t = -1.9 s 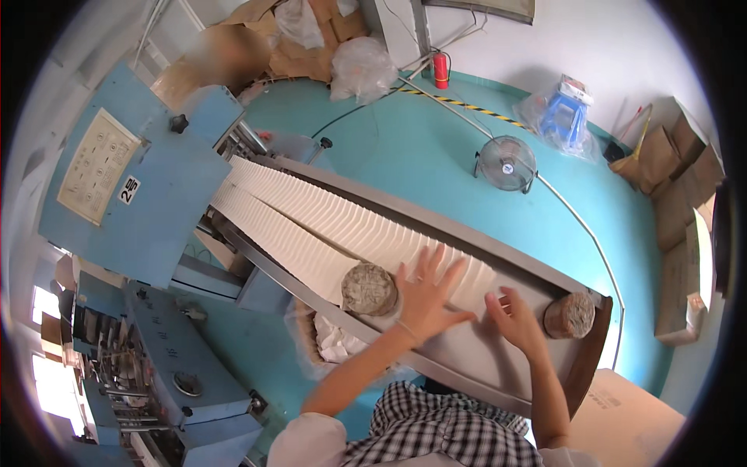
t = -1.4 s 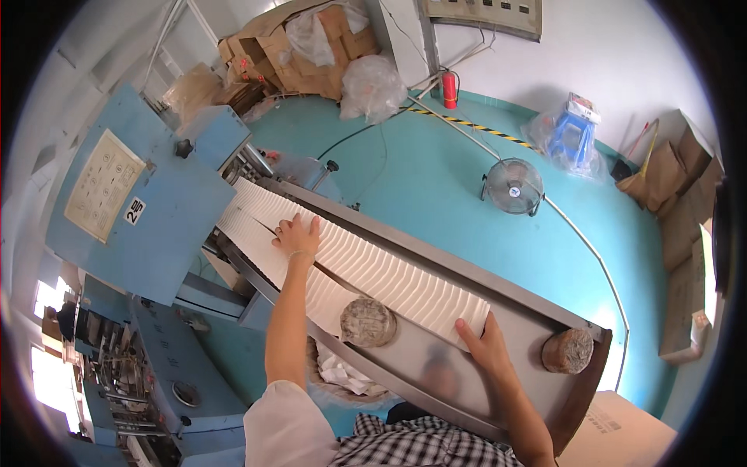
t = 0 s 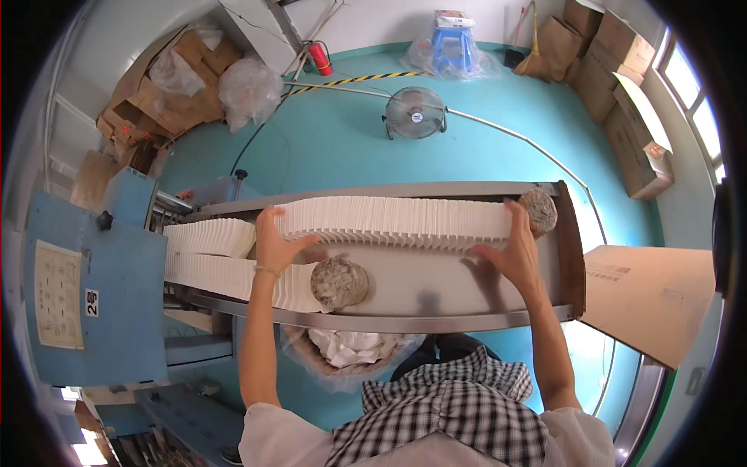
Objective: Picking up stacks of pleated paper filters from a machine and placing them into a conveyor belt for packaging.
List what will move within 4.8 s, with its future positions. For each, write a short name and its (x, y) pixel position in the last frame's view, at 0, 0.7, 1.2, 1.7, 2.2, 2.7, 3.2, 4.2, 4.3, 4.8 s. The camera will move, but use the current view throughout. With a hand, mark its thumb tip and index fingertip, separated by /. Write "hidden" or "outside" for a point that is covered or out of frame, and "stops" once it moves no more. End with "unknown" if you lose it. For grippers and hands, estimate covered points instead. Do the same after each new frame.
long row of folded white paper filters: (394, 218) (463, 239) hidden (627, 449) (621, 432) (635, 423) (637, 417) (647, 414) stops
left hand: (316, 238)/(283, 208) (320, 221)/(295, 172) unknown
right hand: (478, 249)/(507, 201) (493, 275)/(534, 233) unknown

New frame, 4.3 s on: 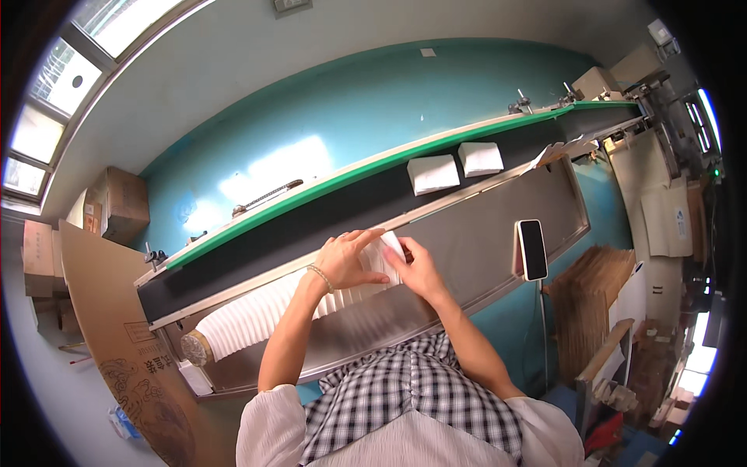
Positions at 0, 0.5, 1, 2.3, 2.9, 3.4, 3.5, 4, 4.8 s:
long row of folded white paper filters: (280, 306) (280, 305) (279, 304) (274, 308) (267, 310) (267, 313) (265, 312) stops
small white paper stack: (391, 249) (377, 253) (496, 140) stops
small white paper stack: hidden hidden hidden (367, 253) (438, 167) stops
small white paper stack: hidden hidden hidden hidden (349, 259) (382, 186) stops
small white paper stack: hidden hidden hidden hidden hidden hidden (287, 275) (285, 282) (408, 173)
left hand: (388, 280)/(377, 236) (387, 280)/(374, 237) (385, 279)/(368, 238) (374, 288)/(362, 233) (369, 286)/(354, 243) (362, 286)/(347, 247) (364, 286)/(348, 243) (358, 289)/(338, 249) (349, 293)/(330, 253)
right hand: (385, 252)/(389, 243) (391, 258)/(393, 256) (401, 220)/(398, 223) (372, 250)/(378, 243) (358, 259)/(366, 246) (374, 219)/(374, 219) (353, 259)/(359, 247) (353, 258)/(357, 250) (366, 259)/(366, 255)

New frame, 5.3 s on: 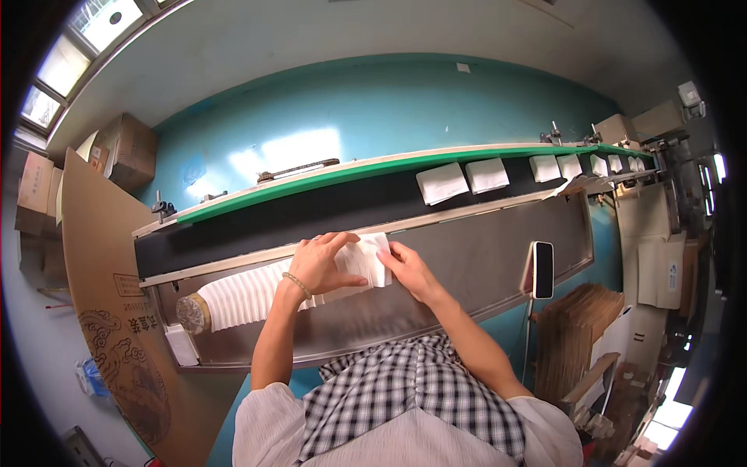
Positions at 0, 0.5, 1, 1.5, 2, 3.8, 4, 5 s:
long row of folded white paper filters: (271, 290) (269, 289) (264, 290) (262, 292) (258, 290) (255, 291) (251, 290) (269, 289)
small white paper stack: (377, 257) (505, 176) (505, 176) (505, 176) (505, 176) hidden hidden hidden
small white paper stack: hidden (365, 256) (416, 186) (416, 186) (416, 186) hidden hidden hidden
small white paper stack: hidden hidden (358, 255) (396, 190) (396, 190) hidden hidden hidden
small white paper stack: hidden hidden hidden hidden (369, 224) (519, 175) (519, 175) hidden
small white paper stack: hidden hidden hidden hidden hidden hidden (321, 264) (423, 188)
left hand: (367, 285)/(353, 240) (362, 284)/(349, 238) (357, 284)/(342, 241) (353, 285)/(338, 244) (346, 287)/(329, 248) (331, 292)/(312, 249) (328, 295)/(311, 244) (223, 314)/(193, 336)
right hand: (376, 254)/(375, 250) (358, 253)/(361, 247) (354, 255)/(357, 244) (384, 215)/(379, 218) (375, 234)/(375, 234) (368, 225)/(362, 227) (318, 267)/(327, 254) (317, 268)/(317, 261)

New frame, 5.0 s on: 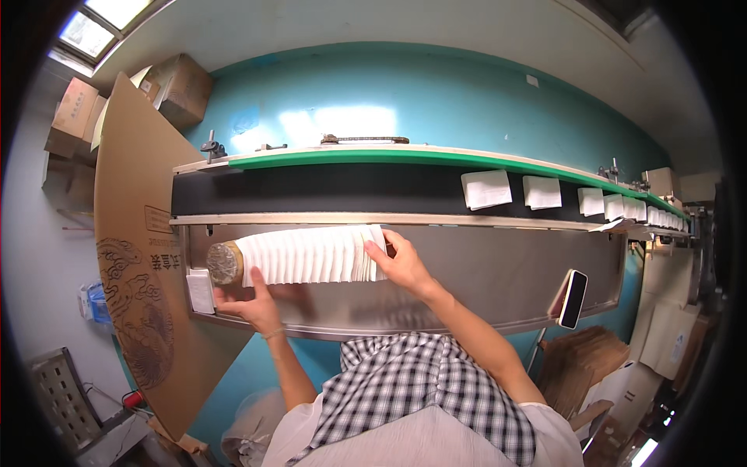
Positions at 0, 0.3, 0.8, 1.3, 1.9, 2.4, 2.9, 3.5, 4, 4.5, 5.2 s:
long row of folded white paper filters: (310, 255) (326, 251) (372, 252) (363, 248) (380, 257) (374, 256) (364, 259) (365, 258) (360, 264) stops
yellowish tape-wrapped cylindrical weight: (225, 263) (246, 263) (295, 269) stops
small white paper stack: hidden hidden (453, 242) (545, 194) (545, 194) (545, 194) (545, 194) (545, 194) hidden hidden hidden
small white paper stack: hidden hidden hidden (450, 237) (506, 190) (506, 190) (506, 190) (506, 190) (506, 190) hidden hidden
small white paper stack: hidden hidden hidden hidden hidden (488, 243) (561, 203) (561, 203) (561, 203) (561, 203) hidden
small white paper stack: hidden hidden hidden hidden hidden hidden (411, 236) (479, 187) (479, 187) (479, 187) hidden
small white paper stack: hidden hidden hidden hidden hidden hidden hidden (423, 238) (479, 188) stops
small white paper stack: hidden hidden hidden hidden hidden hidden hidden hidden (459, 260) (629, 227) (629, 227)
left hand: (254, 270)/(217, 285) (267, 263)/(230, 265) (445, 249)/(436, 216) (438, 257)/(434, 211) (429, 262)/(428, 217) (418, 264)/(422, 216) (414, 263)/(412, 220) (407, 270)/(409, 214) (404, 265)/(403, 215) (397, 265)/(390, 223) (385, 267)/(380, 221)
right hand: (366, 244)/(365, 236) (383, 238)/(386, 229) (453, 235)/(445, 235) (440, 229)/(442, 228) (443, 228)/(444, 221) (431, 243)/(427, 247) (410, 234)/(417, 224) (413, 233)/(413, 229) (400, 236)/(408, 225) (418, 216)/(417, 220) (427, 221)/(423, 223)

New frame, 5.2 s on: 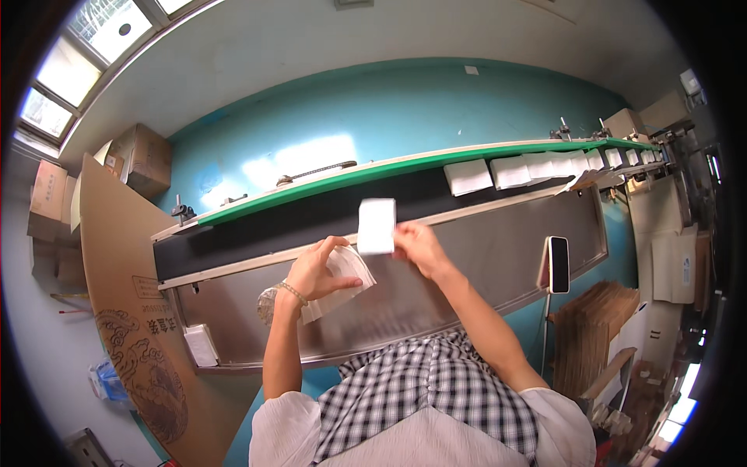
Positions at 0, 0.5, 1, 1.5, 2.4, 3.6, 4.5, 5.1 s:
long row of folded white paper filters: (333, 286) (333, 286) (335, 285) (327, 285) (330, 278) (345, 275) (355, 258) (365, 255)
small white paper stack: (376, 225) (412, 203) (448, 179) (486, 173) (486, 173) (486, 173) hidden hidden
small white paper stack: hidden hidden hidden (371, 278) (361, 271) (563, 174) stops
small white paper stack: hidden hidden hidden hidden hidden (374, 275) (529, 178) (529, 178)
small white paper stack: hidden hidden hidden hidden hidden hidden (413, 211) (467, 179)
left hand: (358, 285)/(343, 245) (358, 284)/(343, 246) (358, 283)/(342, 247) (354, 292)/(341, 238) (355, 290)/(339, 250) (374, 286)/(319, 258) (381, 270)/(335, 241) (378, 266)/(331, 238)
right hand: (388, 233)/(386, 235) (389, 244)/(395, 255) (429, 218)/(439, 206) (354, 260)/(358, 251) (370, 270)/(371, 262) (380, 272)/(385, 264) (414, 225)/(412, 229) (398, 228)/(398, 229)

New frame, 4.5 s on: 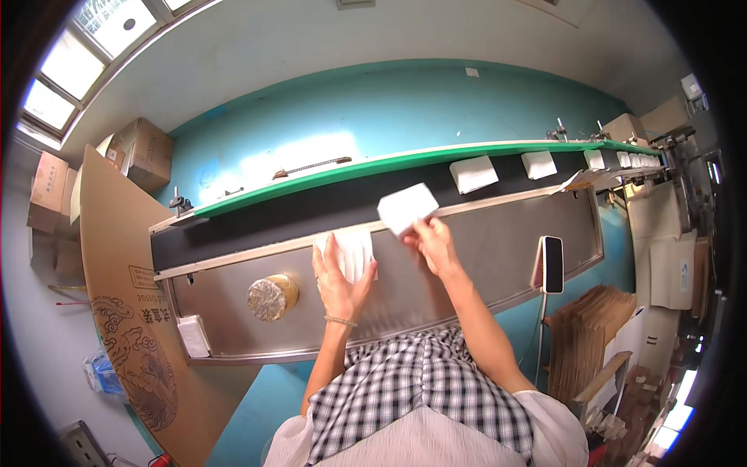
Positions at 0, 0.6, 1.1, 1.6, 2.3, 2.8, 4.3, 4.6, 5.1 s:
small white paper stack: (407, 208) (461, 177) (461, 177) (461, 177) hidden hidden hidden hidden hidden
small white paper stack: hidden (407, 189) (407, 189) (407, 189) (514, 160) (396, 184) (504, 156) stops
small white paper stack: hidden hidden (382, 199) (427, 189) (446, 176) stops
small white paper stack: hidden hidden hidden hidden hidden hidden (375, 252) (401, 190) (401, 190)
small white paper stack: hidden hidden hidden hidden hidden hidden (353, 252) (342, 200) (375, 190)
left hand: (374, 265)/(328, 235) (370, 261)/(324, 231) (360, 260)/(315, 238) (370, 266)/(330, 236) (361, 275)/(327, 243) (369, 265)/(335, 238) (371, 261)/(351, 237) (345, 222)/(346, 198) (369, 228)/(351, 199)
right hand: (408, 222)/(406, 226) (392, 224)/(392, 226) (380, 231)/(382, 235) (432, 201)/(446, 197) (514, 167)/(525, 162) (402, 187)/(414, 182) (377, 250)/(371, 251) (402, 209)/(401, 214) (500, 183)/(515, 181)

